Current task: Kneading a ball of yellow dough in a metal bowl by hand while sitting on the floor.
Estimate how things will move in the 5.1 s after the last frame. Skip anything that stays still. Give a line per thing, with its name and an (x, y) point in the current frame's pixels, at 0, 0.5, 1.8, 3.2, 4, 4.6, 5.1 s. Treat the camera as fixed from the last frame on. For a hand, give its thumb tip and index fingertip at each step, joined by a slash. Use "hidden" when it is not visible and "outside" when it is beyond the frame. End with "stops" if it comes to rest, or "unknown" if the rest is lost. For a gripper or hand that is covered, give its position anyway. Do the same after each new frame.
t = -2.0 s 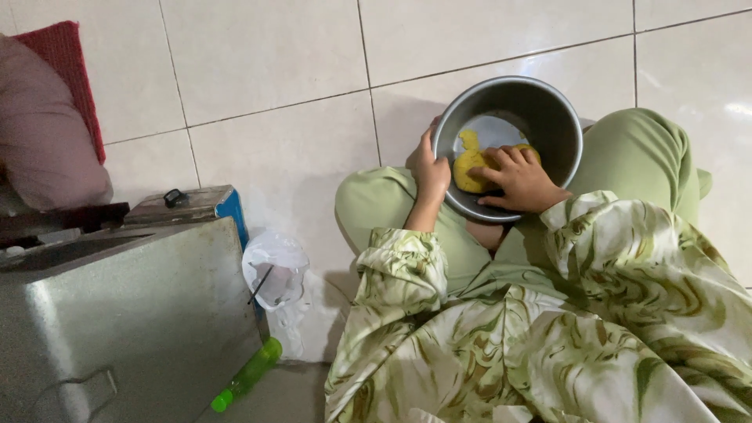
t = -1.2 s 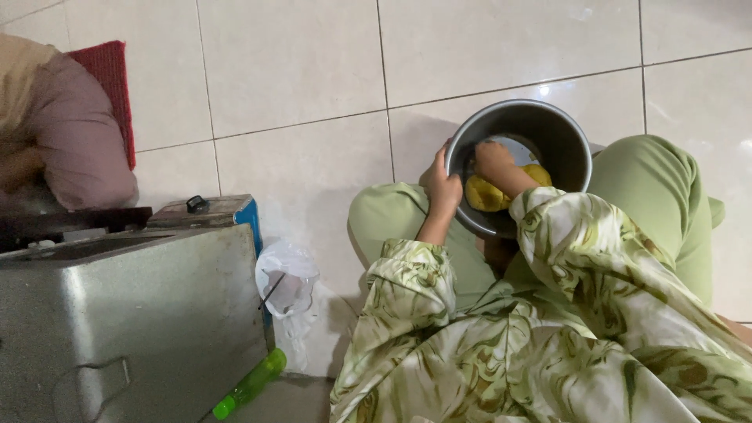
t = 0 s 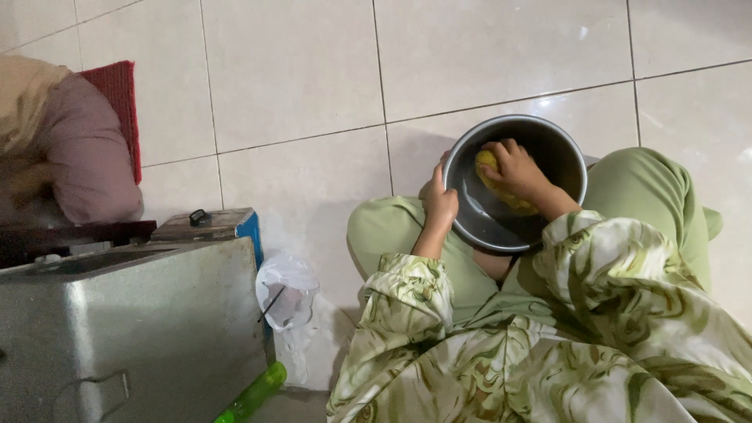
yellow dough ball: (504, 180) (498, 190) (503, 175) (501, 186) (502, 191) (493, 195) (498, 174)
left hand: (451, 185)/(449, 152) (453, 185)/(448, 153) (477, 188)/(489, 158) (484, 203)/(491, 168) (489, 208)/(492, 175) (459, 166)/(450, 145) (456, 171)/(451, 150)
right hand: (484, 169)/(488, 147) (483, 203)/(460, 176) (511, 196)/(510, 158) (509, 201)/(508, 165) (509, 214)/(509, 169) (498, 211)/(503, 178) (498, 197)/(509, 171)

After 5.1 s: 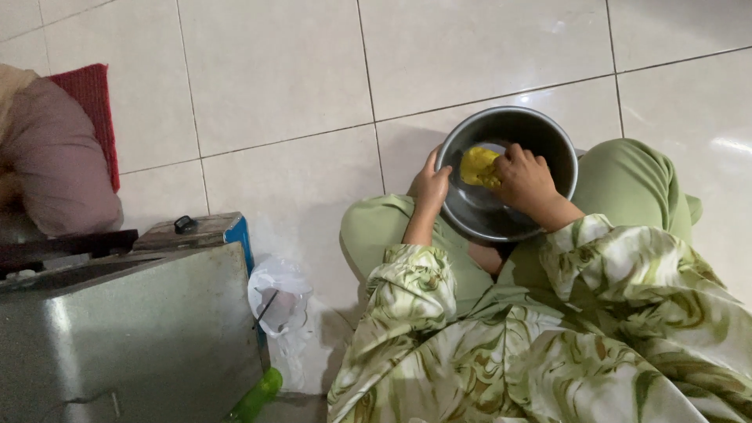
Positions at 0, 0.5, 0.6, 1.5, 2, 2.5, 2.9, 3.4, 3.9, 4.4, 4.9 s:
yellow dough ball: (491, 169) (496, 184) (494, 185) (490, 167) (493, 165) (494, 184) (487, 176) (507, 172) (503, 182) (503, 177) (522, 188)
right hand: (492, 192)/(502, 165) (485, 204)/(479, 167) (482, 198)/(479, 166) (489, 189)/(486, 145) (491, 184)/(487, 145) (479, 206)/(474, 157) (476, 195)/(475, 144) (499, 192)/(519, 142) (494, 199)/(500, 165) (490, 189)/(500, 159) (517, 197)/(529, 167)

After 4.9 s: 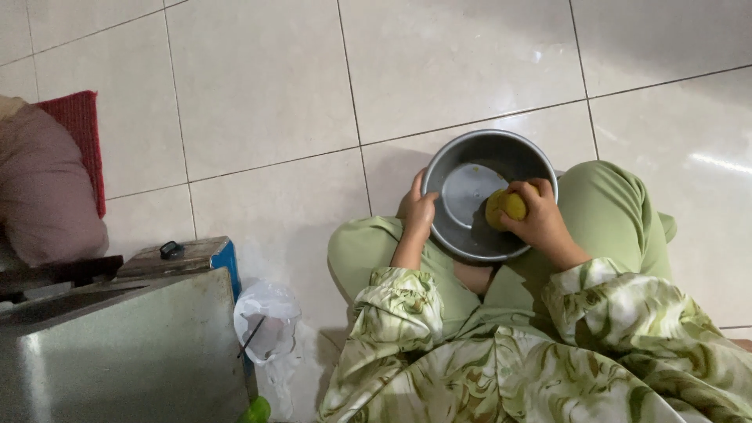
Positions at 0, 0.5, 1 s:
yellow dough ball: (505, 209) (492, 200) (487, 192)
right hand: (500, 218)/(511, 189) (493, 197)/(510, 177) (479, 204)/(486, 172)

